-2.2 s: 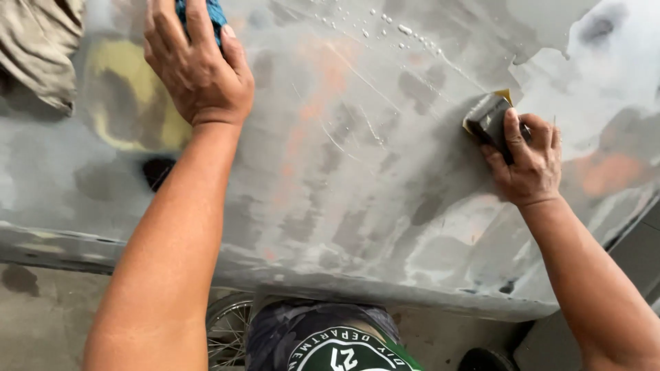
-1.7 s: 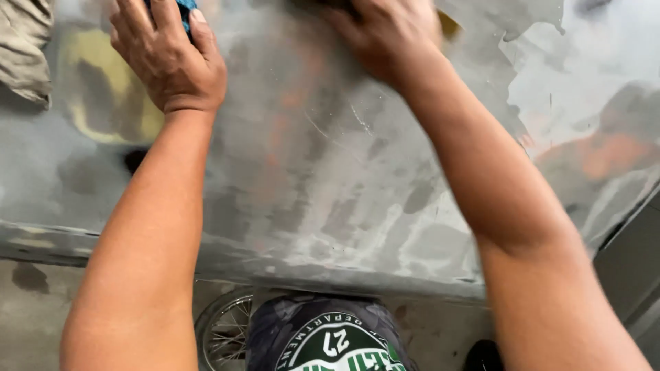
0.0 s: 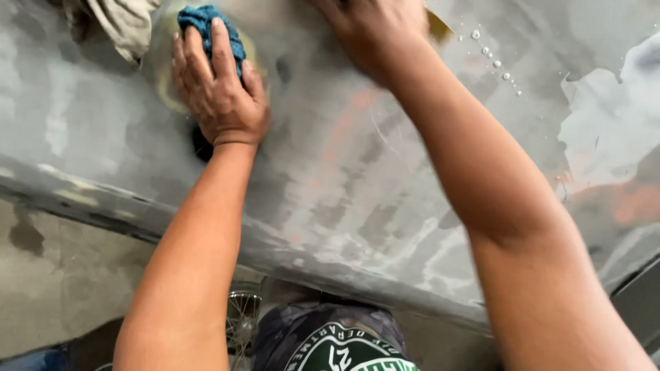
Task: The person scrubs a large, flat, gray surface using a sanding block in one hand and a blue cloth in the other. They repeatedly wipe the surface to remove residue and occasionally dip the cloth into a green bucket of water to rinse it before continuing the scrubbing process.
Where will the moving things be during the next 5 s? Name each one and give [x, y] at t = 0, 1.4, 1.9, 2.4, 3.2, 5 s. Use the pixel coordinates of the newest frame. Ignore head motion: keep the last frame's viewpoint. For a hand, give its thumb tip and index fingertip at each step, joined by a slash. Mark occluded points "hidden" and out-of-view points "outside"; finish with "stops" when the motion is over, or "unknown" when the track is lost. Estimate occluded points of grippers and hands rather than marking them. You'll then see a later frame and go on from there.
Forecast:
blue cloth: [211, 37] [210, 31] [217, 30] [216, 24] [219, 37] [224, 43]
black sanding block with sandpaper: hidden hidden [526, 156] [511, 53] [421, 46] hidden

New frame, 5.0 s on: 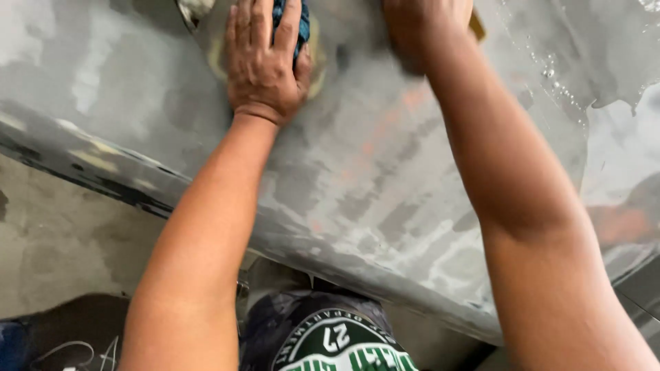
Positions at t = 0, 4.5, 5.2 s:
blue cloth: [289, 23] [283, 9] [279, 7]

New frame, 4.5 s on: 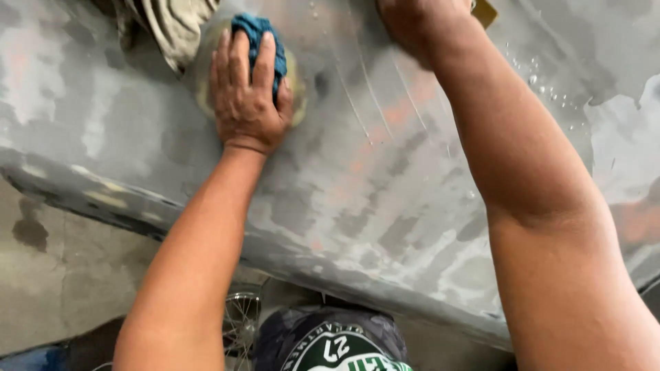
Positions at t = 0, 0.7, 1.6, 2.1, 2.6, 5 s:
blue cloth: [258, 47] [254, 46] [260, 49] [251, 42] [240, 38] [255, 50]
black sanding block with sandpaper: [449, 3] hidden hidden [517, 135] [440, 5] [400, 70]

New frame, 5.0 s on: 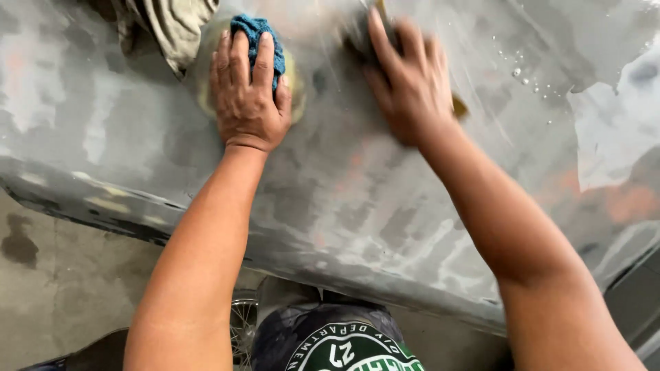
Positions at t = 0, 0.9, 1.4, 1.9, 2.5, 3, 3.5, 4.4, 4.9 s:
blue cloth: [257, 47] [248, 38] [253, 45] outside [477, 203] [489, 166] [382, 125] [451, 111] outside
black sanding block with sandpaper: [397, 62] [461, 114] outside [512, 216] [538, 242] [521, 222] [535, 185] [531, 171] [530, 171]
left hand: [283, 78]/[263, 31] [282, 69]/[260, 22] [280, 75]/[257, 30] outside [452, 220]/[476, 211] [477, 206]/[483, 174] [386, 133]/[345, 89] [467, 183]/[487, 133] [413, 52]/outside
right hand: [372, 68]/[372, 20] [436, 128]/[448, 88] outside [493, 217]/[529, 193] [536, 227]/[573, 222] [512, 207]/[558, 196] [520, 171]/[574, 149] [516, 160]/[563, 140] [512, 160]/[560, 140]

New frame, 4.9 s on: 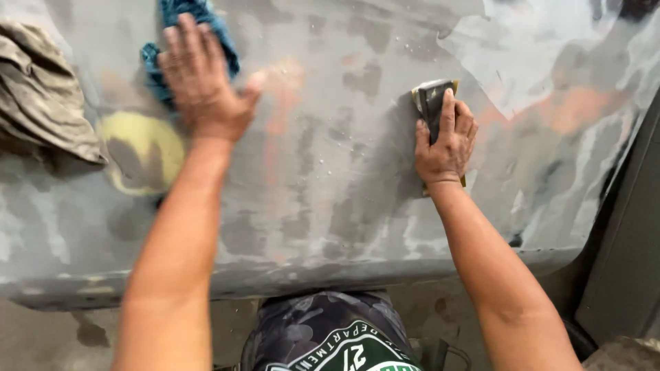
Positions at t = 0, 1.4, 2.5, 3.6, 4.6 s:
blue cloth: [191, 49] [247, 365] outside outside hidden
black sanding block with sandpaper: [439, 129] [363, 283] outside outside outside
left hand: [263, 78]/[204, 25] [247, 368]/[244, 352] outside outside unknown
right hand: [421, 124]/[451, 91] [344, 282]/[339, 251] outside outside outside

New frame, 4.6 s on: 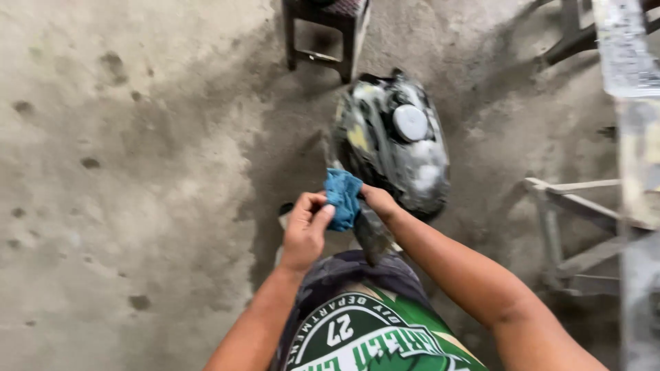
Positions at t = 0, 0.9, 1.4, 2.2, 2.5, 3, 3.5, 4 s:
blue cloth: [341, 198] outside outside outside outside outside outside outside
black sanding block with sandpaper: [365, 220] outside outside [289, 25] outside outside outside outside
left hand: [327, 205]/[327, 204] outside outside [308, 3]/[310, 7] outside outside outside outside
right hand: [352, 180]/[341, 189] outside outside [319, 7]/[324, 16] outside outside outside outside

